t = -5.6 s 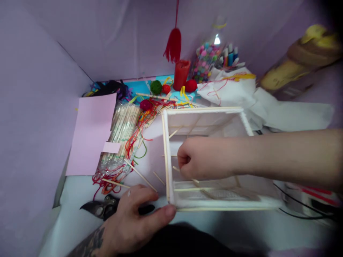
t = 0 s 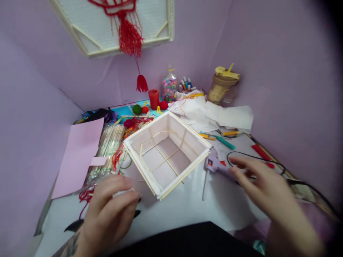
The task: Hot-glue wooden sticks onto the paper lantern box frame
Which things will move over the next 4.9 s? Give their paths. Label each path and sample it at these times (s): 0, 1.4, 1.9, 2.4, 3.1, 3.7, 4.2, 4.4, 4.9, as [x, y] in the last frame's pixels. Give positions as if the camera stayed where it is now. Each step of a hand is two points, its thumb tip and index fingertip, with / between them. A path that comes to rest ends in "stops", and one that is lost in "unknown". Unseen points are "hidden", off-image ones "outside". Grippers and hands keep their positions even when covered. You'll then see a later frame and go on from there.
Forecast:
paper lantern box with wooden frame: [166, 154] [166, 154] [166, 154] [166, 154] [173, 159] stops
lilac hot glue gun: [219, 164] hidden hidden hidden [155, 149] [150, 155] stops
short wooden stick: [141, 150] hidden hidden [108, 130] [121, 134] stops
left hand: [130, 190]/[137, 196] [156, 160]/[152, 151] unknown

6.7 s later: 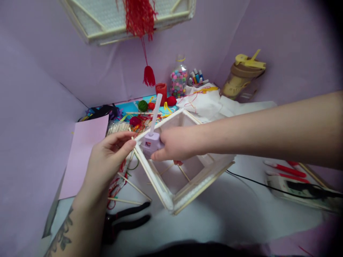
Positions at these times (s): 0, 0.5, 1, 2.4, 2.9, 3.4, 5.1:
lilac hot glue gun: [151, 143] [152, 143] [153, 143] [327, 65] [226, 167] [236, 172] [236, 172]
short wooden stick: [133, 139] [133, 139] [133, 139] [121, 136] [107, 160] hidden hidden
left hand: [136, 141]/[134, 135] [137, 141]/[135, 135] [136, 140]/[134, 135] [120, 134]/[123, 131] [122, 171]/[106, 164] unknown
right hand: [151, 159]/[164, 158] [152, 159]/[163, 159] [153, 158]/[165, 159] [227, 113]/[218, 128] [233, 172]/[228, 160] unknown

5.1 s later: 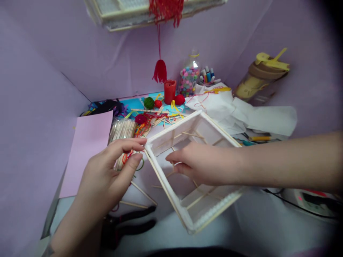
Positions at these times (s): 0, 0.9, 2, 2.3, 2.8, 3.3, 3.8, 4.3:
short wooden stick: hidden [163, 156] [159, 151] stops
left hand: [142, 155]/[144, 150] [142, 156]/[144, 153] [140, 157]/[143, 156] [140, 156]/[143, 156] [140, 154]/[143, 157] [148, 154]/[147, 140] [147, 154]/[146, 143] [148, 153]/[146, 143]

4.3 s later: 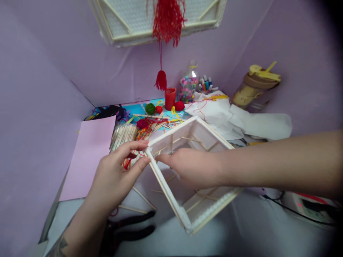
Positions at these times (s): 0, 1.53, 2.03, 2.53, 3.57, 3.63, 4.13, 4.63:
paper lantern box with wooden frame: [193, 176] [182, 185] [188, 178] [198, 170] [200, 167] [200, 165] [192, 166] [193, 165]
left hand: [149, 156]/[148, 147] [138, 159]/[150, 153] [134, 158]/[141, 142] [148, 162]/[149, 138] [150, 168]/[156, 142] [152, 171]/[157, 144] [154, 176]/[159, 144] [155, 175]/[162, 148]

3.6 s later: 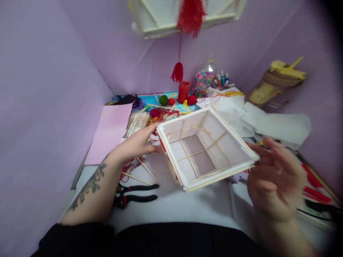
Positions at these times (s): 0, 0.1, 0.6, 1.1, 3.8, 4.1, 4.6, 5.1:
paper lantern box with wooden frame: [204, 150] [203, 148] [196, 150] [197, 149] [197, 152] [194, 149] [193, 155] [193, 155]
left hand: [159, 147]/[166, 126] [160, 150]/[166, 128] [161, 155]/[169, 128] [162, 154]/[170, 132] [161, 153]/[169, 137] [164, 152]/[170, 135] [165, 151]/[168, 141] [166, 151]/[167, 142]
right hand: [256, 181]/[273, 149] [260, 185]/[274, 150] [228, 177]/[241, 156] [220, 176]/[243, 151] [228, 164]/[222, 147] [189, 150]/[180, 148] [195, 155]/[165, 136] [191, 155]/[164, 136]

